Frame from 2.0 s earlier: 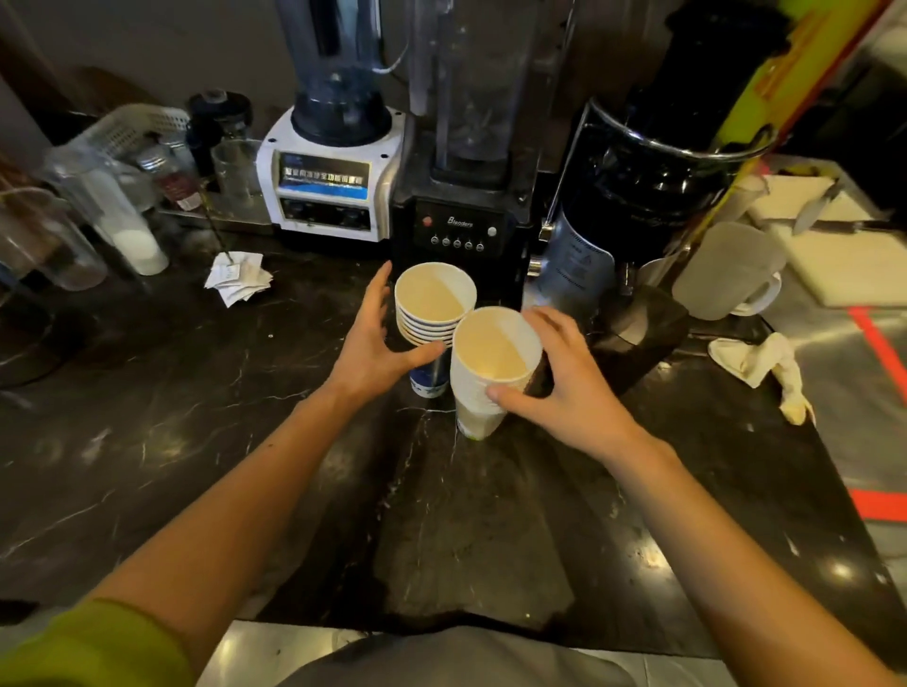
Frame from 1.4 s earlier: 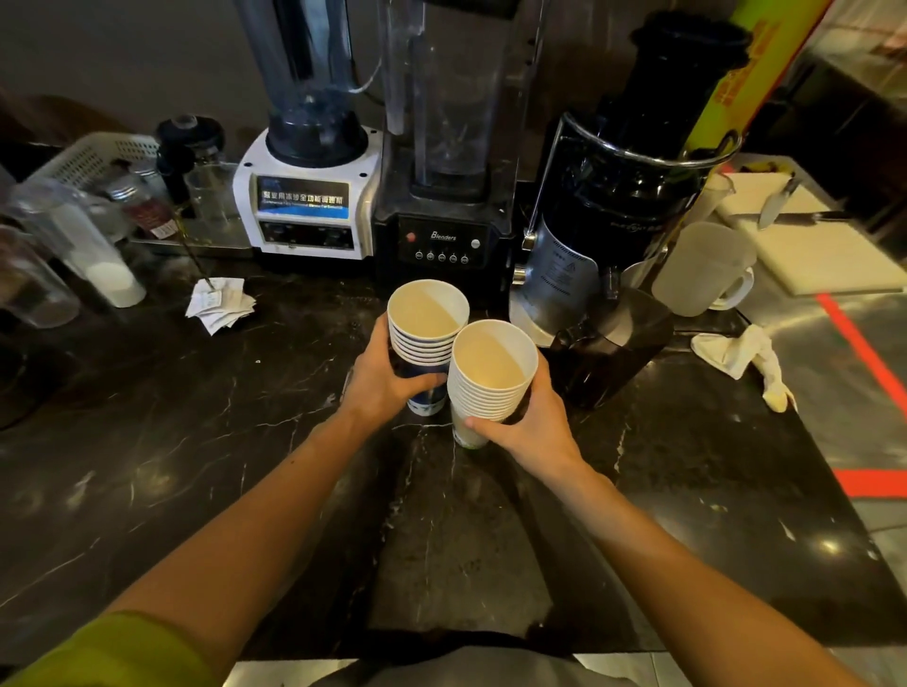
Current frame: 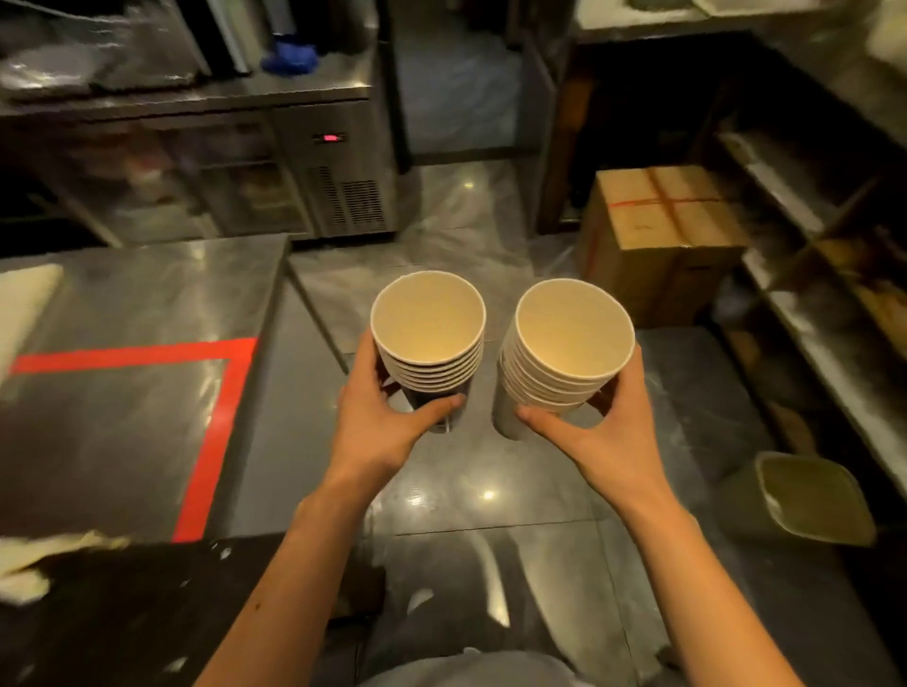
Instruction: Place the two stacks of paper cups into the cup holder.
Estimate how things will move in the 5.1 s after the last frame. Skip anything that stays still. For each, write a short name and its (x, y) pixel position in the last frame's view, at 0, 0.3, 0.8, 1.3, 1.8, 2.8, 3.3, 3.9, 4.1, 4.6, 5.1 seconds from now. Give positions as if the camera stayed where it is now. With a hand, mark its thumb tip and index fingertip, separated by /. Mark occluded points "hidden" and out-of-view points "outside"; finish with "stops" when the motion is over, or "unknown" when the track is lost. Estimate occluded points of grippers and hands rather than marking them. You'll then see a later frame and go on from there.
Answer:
stack of blue paper cups: (429, 347) (551, 243) (655, 144) (835, 86) outside outside outside outside outside outside outside
stack of white paper cups: (560, 357) (660, 266) (735, 164) outside outside outside stops
left hand: (469, 402)/(412, 312) (565, 293)/(534, 211) (662, 174)/(656, 104) (839, 108)/(842, 49) outside outside outside outside outside outside outside
right hand: (526, 411)/(599, 319) (611, 309)/(697, 242) (690, 181)/(782, 147) (869, 123)/outside outside outside outside outside outside outside outside

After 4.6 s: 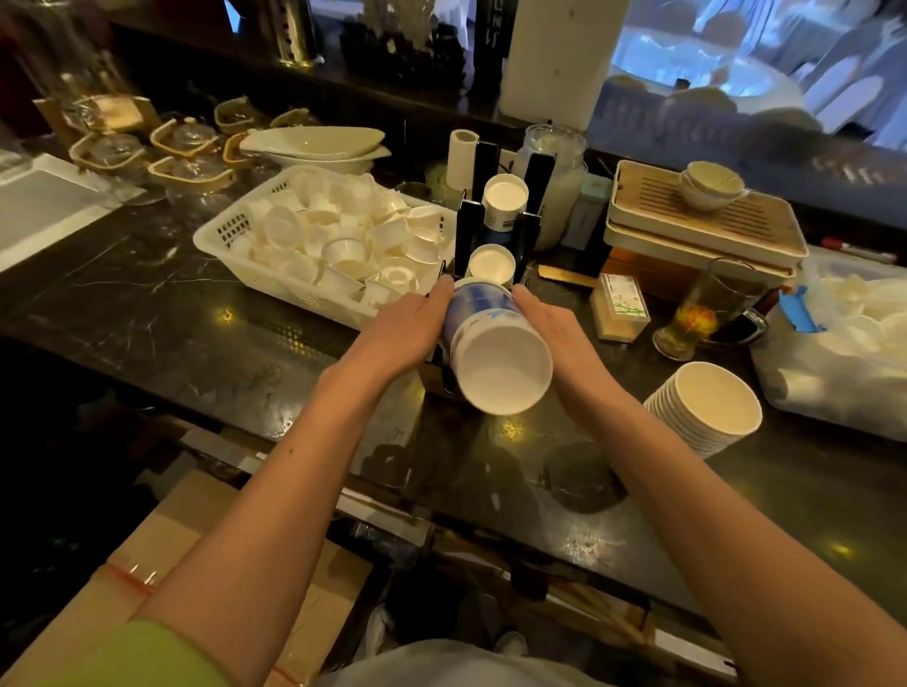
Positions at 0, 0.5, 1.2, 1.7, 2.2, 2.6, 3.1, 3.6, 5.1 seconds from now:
stack of blue paper cups: (492, 344) (475, 311) (463, 350) stops
stack of white paper cups: (700, 411) (700, 411) (700, 411) (700, 411) (700, 411) (704, 419) (683, 371) (582, 319) (495, 213)
left hand: (454, 299)/(449, 303) (459, 293)/(463, 300) (452, 317)/(461, 314) (466, 332)/(461, 306) (676, 396)/(656, 343) (714, 433)/(675, 370) (687, 393)/(651, 307) (571, 311)/(525, 186) (461, 213)/(477, 207)
right hand: (509, 288)/(488, 319) (510, 298)/(496, 337) (486, 322)/(473, 323) (506, 334)/(500, 311) (740, 380)/(776, 340) (727, 434)/(742, 394) (706, 390)/(725, 334) (632, 259)/(632, 199) (540, 180)/(506, 236)

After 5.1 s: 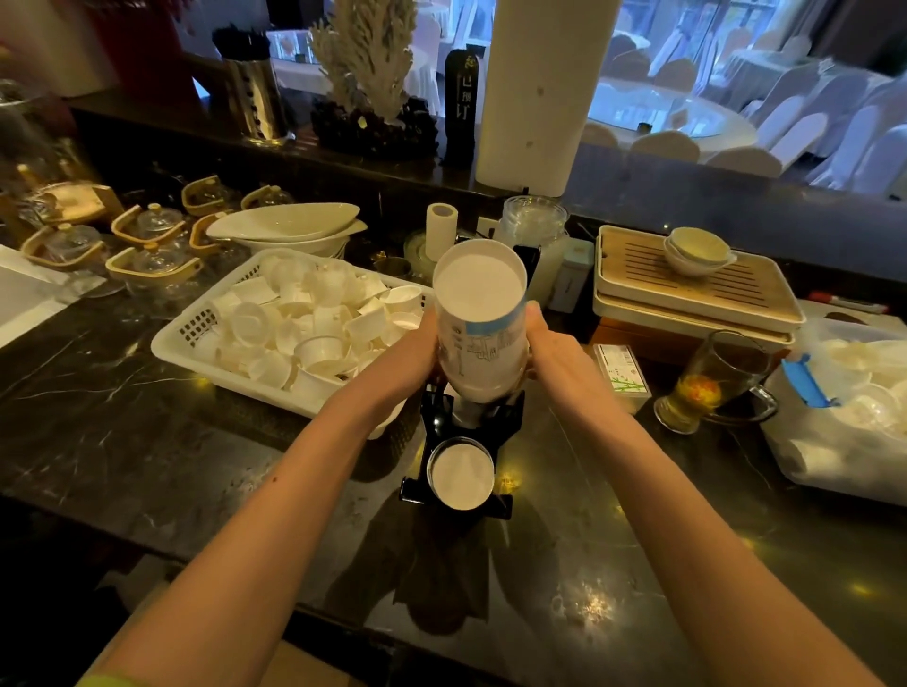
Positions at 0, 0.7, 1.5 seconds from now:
stack of white paper cups: (482, 323) (493, 343) (475, 375)
left hand: (444, 325)/(462, 315) (459, 313)/(480, 333) (471, 330)/(476, 351)
right hand: (530, 296)/(495, 345) (528, 327)/(505, 342) (502, 356)/(491, 370)

